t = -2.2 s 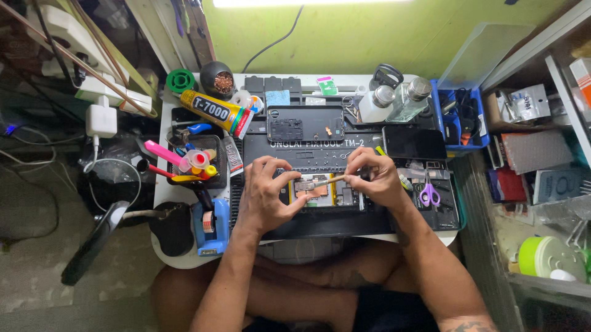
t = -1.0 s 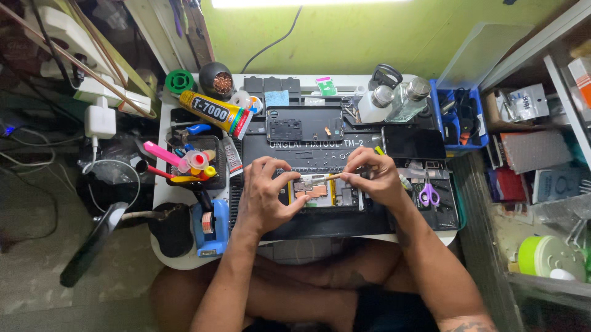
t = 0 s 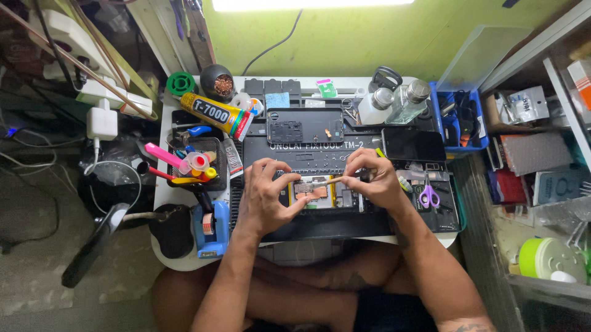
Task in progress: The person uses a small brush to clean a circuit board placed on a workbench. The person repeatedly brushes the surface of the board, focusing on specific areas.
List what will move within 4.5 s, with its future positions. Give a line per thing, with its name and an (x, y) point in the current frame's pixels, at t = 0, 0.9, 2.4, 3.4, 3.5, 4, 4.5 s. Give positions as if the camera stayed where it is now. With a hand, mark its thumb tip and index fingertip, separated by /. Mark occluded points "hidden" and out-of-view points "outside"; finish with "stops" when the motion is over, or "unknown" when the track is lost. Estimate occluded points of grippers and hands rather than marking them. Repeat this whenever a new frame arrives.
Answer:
small wooden-handled brush: (339, 180) (342, 175) (353, 172) (357, 174) (354, 176) (351, 176) (346, 181)
right hand: (342, 180)/(346, 177) (344, 176)/(349, 175) (353, 165)/(362, 168) (356, 166)/(370, 168) (353, 170)/(365, 170) (351, 170)/(362, 172) (347, 176)/(357, 176)

